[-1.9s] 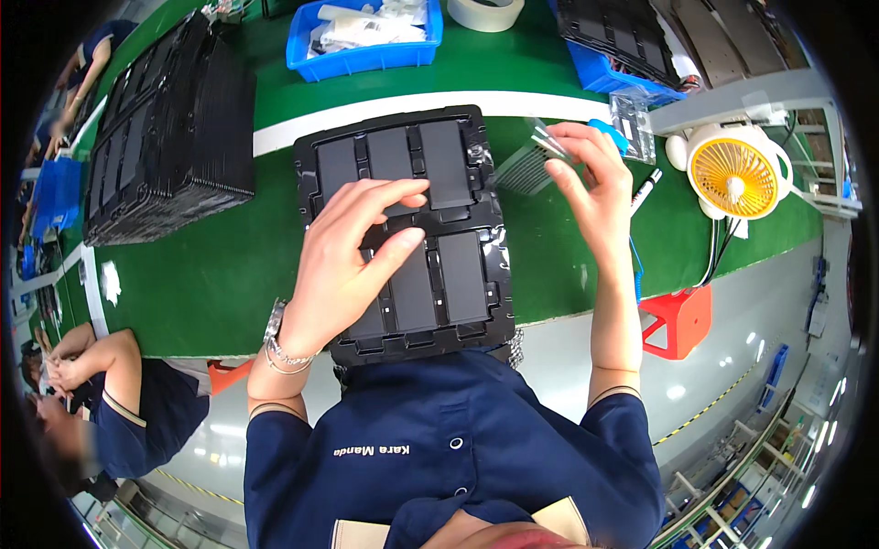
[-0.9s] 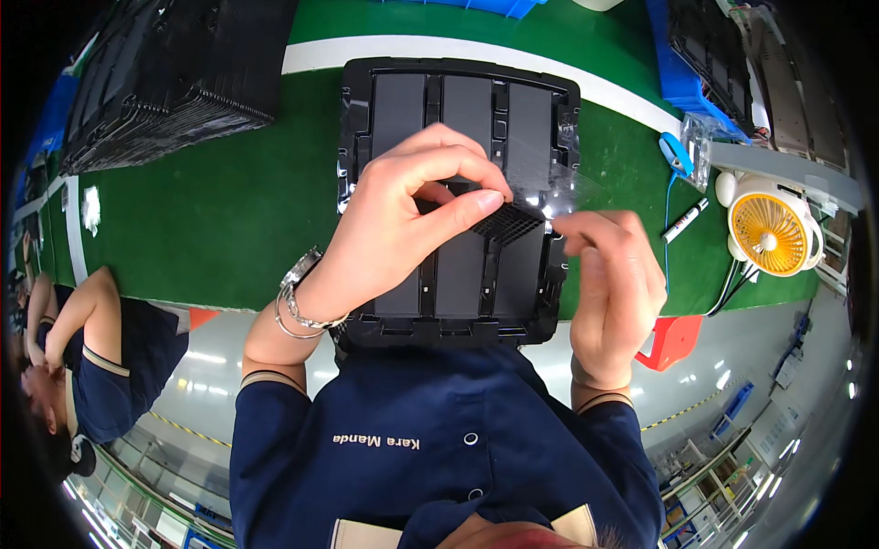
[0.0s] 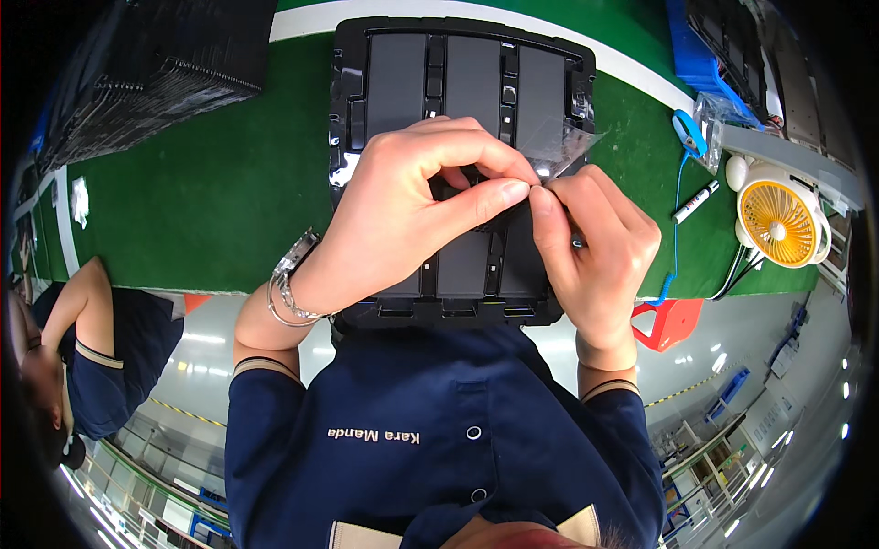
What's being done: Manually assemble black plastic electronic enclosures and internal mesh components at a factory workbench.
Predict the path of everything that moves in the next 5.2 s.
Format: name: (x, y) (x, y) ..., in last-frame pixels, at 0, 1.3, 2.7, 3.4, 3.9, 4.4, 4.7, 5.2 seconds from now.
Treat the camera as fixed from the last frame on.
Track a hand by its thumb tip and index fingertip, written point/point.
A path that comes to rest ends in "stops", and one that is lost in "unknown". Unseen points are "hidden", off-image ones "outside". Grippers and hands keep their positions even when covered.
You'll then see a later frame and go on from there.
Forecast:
clear film sheet with black mesh stickers: (538, 167) (534, 184) (539, 188) (534, 199) (523, 205) (523, 209) (523, 211) (540, 204)
left hand: (511, 192)/(521, 181) (500, 198)/(502, 188) (492, 205)/(503, 191) (502, 212)/(509, 195) (508, 201)/(509, 186) (492, 210)/(505, 197) (492, 213)/(504, 196) (507, 193)/(516, 186)
right hand: (534, 193)/(552, 206) (538, 198)/(546, 203) (528, 211)/(537, 212) (534, 212)/(546, 219) (530, 199)/(548, 209) (527, 218)/(542, 218) (522, 220)/(539, 221) (577, 187)/(582, 185)

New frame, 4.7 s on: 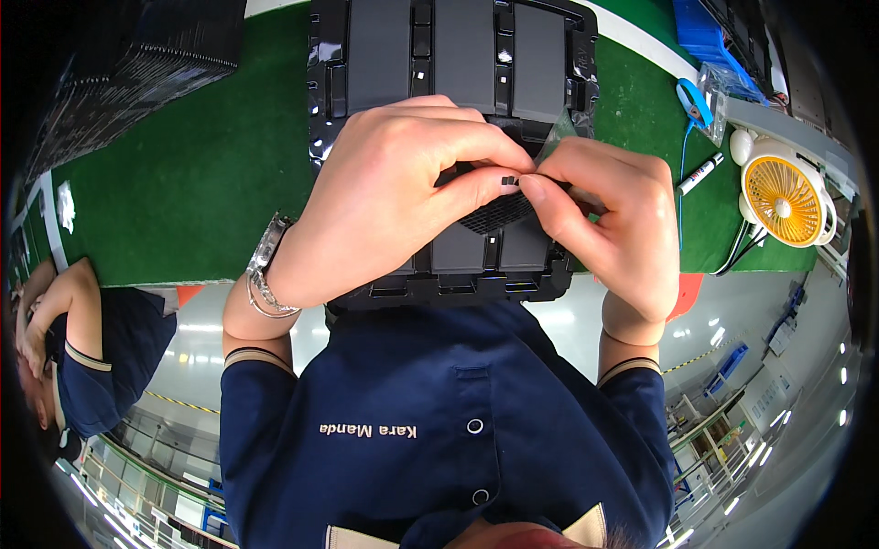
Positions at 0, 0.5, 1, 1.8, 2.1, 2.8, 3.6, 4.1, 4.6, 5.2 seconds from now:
clear film sheet with black mesh stickers: (525, 176) (543, 168) (516, 133) (533, 124) (538, 129) (538, 136) (533, 128) (533, 128) (532, 140) (532, 145)
left hand: (490, 179)/(502, 159) (507, 156)/(516, 149) (513, 167)/(520, 151) (510, 163)/(512, 148) (520, 164)/(524, 150) (500, 168)/(502, 154) (507, 166)/(509, 151) (508, 164)/(511, 154) (508, 166)/(513, 146) (490, 173)/(500, 153)
right hand: (524, 186)/(543, 188) (585, 150)/(589, 149) (592, 145)/(587, 149) (540, 161)/(556, 170) (541, 164)/(558, 173) (531, 172)/(539, 176) (537, 162)/(548, 168) (537, 164)/(553, 172) (526, 193)/(540, 193) (529, 192)/(545, 190)

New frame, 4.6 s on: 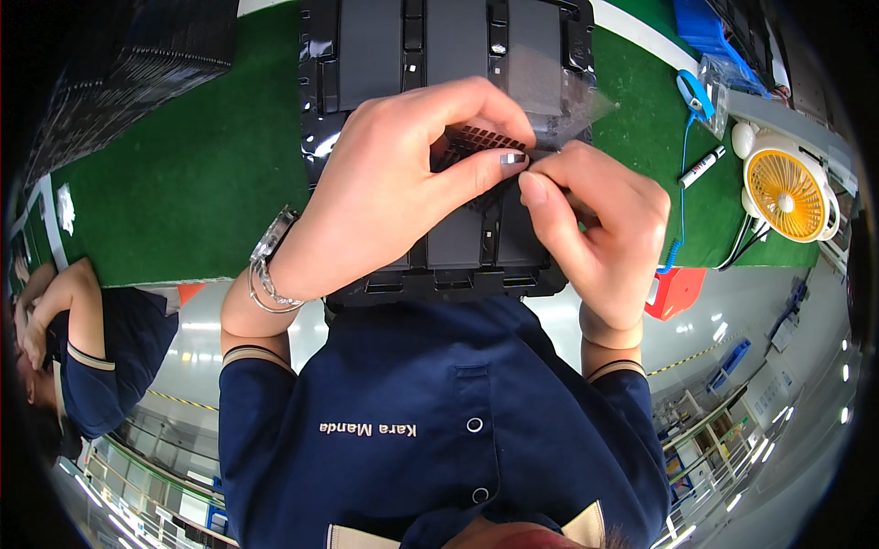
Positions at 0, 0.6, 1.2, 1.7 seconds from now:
left hand: (504, 158)/(509, 138) (486, 166)/(495, 145) (505, 159)/(506, 145) (509, 155)/(508, 140)
right hand: (522, 185)/(537, 185) (526, 185)/(542, 182) (533, 158)/(547, 161) (531, 153)/(542, 159)

